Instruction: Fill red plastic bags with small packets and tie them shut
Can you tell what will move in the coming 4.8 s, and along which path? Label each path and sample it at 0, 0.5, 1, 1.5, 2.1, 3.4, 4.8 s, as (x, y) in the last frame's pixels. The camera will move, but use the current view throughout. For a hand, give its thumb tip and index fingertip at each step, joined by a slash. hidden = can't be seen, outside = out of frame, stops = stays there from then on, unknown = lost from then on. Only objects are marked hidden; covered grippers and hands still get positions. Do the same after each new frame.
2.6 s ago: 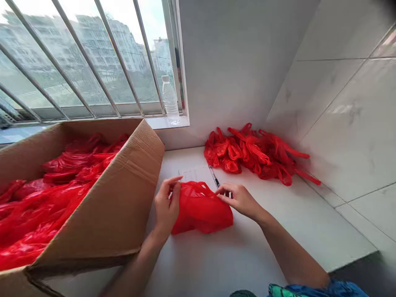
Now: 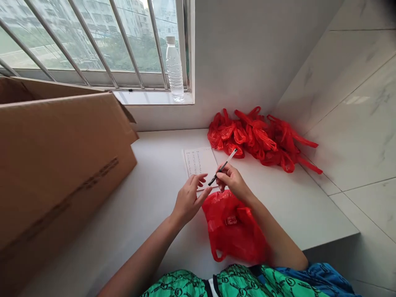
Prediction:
red plastic bag: (233, 227) (233, 227) (233, 227) (233, 227) (233, 227) (233, 227) (228, 173)
black and clear pen: (223, 167) (234, 163) (217, 175) (216, 175) (221, 171) (218, 184) hidden
black pen cap: (212, 181) (206, 190) (197, 188) (198, 188) (198, 188) (204, 191) hidden
left hand: (209, 186)/(208, 177) (205, 193)/(202, 207) (197, 193)/(194, 200) (198, 192)/(195, 199) (197, 192)/(196, 198) (200, 196)/(204, 193) (188, 139)/(182, 132)
right hand: (217, 174)/(218, 173) (226, 160)/(224, 169) (205, 175)/(206, 179) (205, 176)/(206, 180) (208, 171)/(210, 175) (214, 174)/(209, 187) (299, 141)/(283, 135)

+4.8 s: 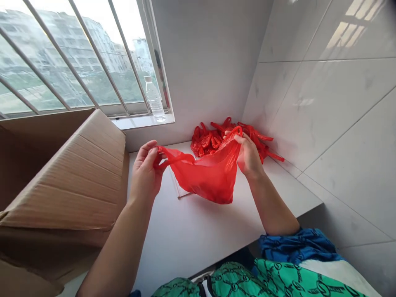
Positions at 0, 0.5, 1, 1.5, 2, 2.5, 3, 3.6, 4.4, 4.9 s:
red plastic bag: (207, 176) (181, 179) (181, 172) (188, 184) (181, 182) (181, 176) (183, 177) (182, 180) stops
left hand: (158, 149)/(155, 145) (154, 199)/(136, 176) (175, 184)/(174, 180) (178, 195)/(156, 167) (172, 176)/(166, 160) (161, 147)/(165, 154) (185, 165)/(183, 168) (181, 166)/(183, 162) (154, 172)/(147, 168) (178, 175)/(179, 168)
right hand: (237, 138)/(230, 136) (218, 184)/(216, 176) (191, 177)/(192, 162) (197, 175)/(197, 172) (192, 203)/(184, 167) (184, 145)/(186, 151) (187, 146)/(186, 159) (180, 163)/(178, 160) (218, 176)/(211, 173) (180, 176)/(182, 162)

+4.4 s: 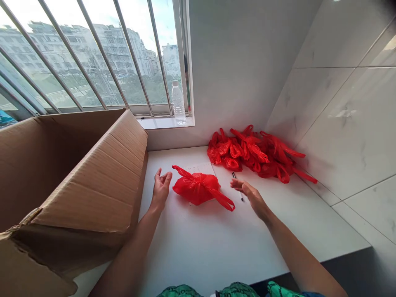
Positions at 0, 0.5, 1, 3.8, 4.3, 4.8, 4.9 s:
red plastic bag: hidden hidden hidden hidden (257, 148) (226, 149) (217, 159)
left hand: (171, 174)/(164, 168) (194, 180)/(194, 172) (194, 182)/(195, 175) unknown
right hand: (237, 190)/(229, 184) (196, 182)/(198, 166) (196, 186)/(198, 175) (253, 166)/(250, 170) (252, 140)/(256, 139) (241, 134)/(234, 134) (227, 146)/(222, 146)

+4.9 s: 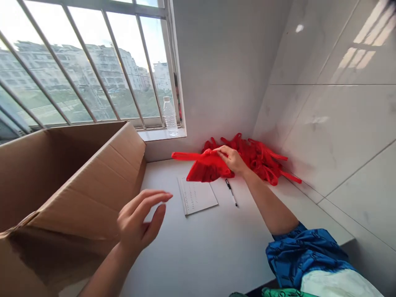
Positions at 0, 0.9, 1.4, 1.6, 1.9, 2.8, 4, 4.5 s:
red plastic bag: (209, 167) (195, 192) (193, 196) (195, 193) (196, 197) (197, 199) (201, 191) (202, 204)
left hand: (162, 203)/(171, 198) (184, 194)/(184, 193) (185, 189)/(186, 189) (186, 192)/(189, 186) (193, 190)/(195, 188) (196, 192)/(196, 194) (176, 185)/(177, 196) (189, 203)/(186, 214)
right hand: (217, 154)/(212, 154) (210, 187)/(207, 183) (203, 187)/(205, 185) (204, 186)/(205, 185) (200, 191)/(199, 191) (203, 188)/(204, 190) (225, 165)/(225, 163) (207, 202)/(210, 199)

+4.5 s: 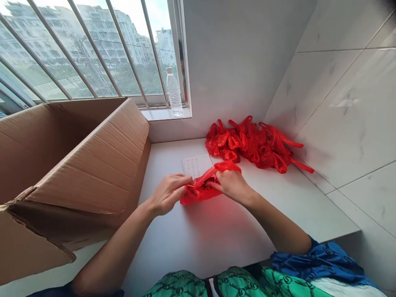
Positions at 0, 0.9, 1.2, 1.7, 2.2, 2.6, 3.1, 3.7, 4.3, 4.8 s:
red plastic bag: (204, 186) (204, 185) (200, 181) (200, 180) (198, 179) (198, 179) (198, 183) (200, 183) stops
small dark red packets: (204, 185) (206, 183) (208, 178) (212, 174) (209, 173) (207, 176) (200, 179) (206, 179) (208, 181) (206, 177)
left hand: (190, 186)/(187, 196) (201, 189)/(194, 181) (196, 188)/(196, 174) (196, 184)/(198, 179) (205, 179)/(208, 181) (203, 180)/(201, 184) (185, 189)/(186, 181) (200, 184)/(203, 176) (203, 188)/(205, 174) (201, 175)/(203, 173)
right hand: (209, 185)/(212, 182) (212, 184)/(209, 178) (220, 178)/(219, 179) (220, 172)/(216, 169) (214, 169)/(214, 170) (209, 177)/(208, 177) (209, 183)/(206, 180) (216, 177)/(210, 168) (215, 183)/(211, 174) (215, 174)/(213, 173)

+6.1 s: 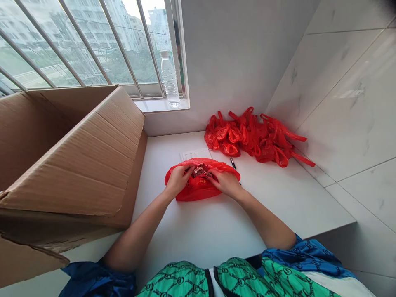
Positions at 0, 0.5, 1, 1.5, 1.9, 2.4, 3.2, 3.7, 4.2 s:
red plastic bag: (200, 181) (202, 178) (206, 178) (194, 162) (198, 164) (205, 166) (197, 172) (198, 173) (200, 176)
left hand: (195, 167)/(198, 168) (180, 179)/(183, 177) (186, 186)/(181, 186) (158, 127)/(157, 119) (191, 131)/(194, 122) (202, 155)/(196, 139) (195, 150)/(202, 148) (170, 156)/(164, 151) (201, 171)/(200, 159)
right hand: (209, 178)/(208, 174) (227, 167)/(225, 167) (235, 164)/(238, 158) (238, 119)/(236, 120) (194, 149)/(198, 126) (211, 132)/(200, 135) (205, 157)/(201, 159) (231, 177)/(227, 176) (202, 173)/(199, 157)

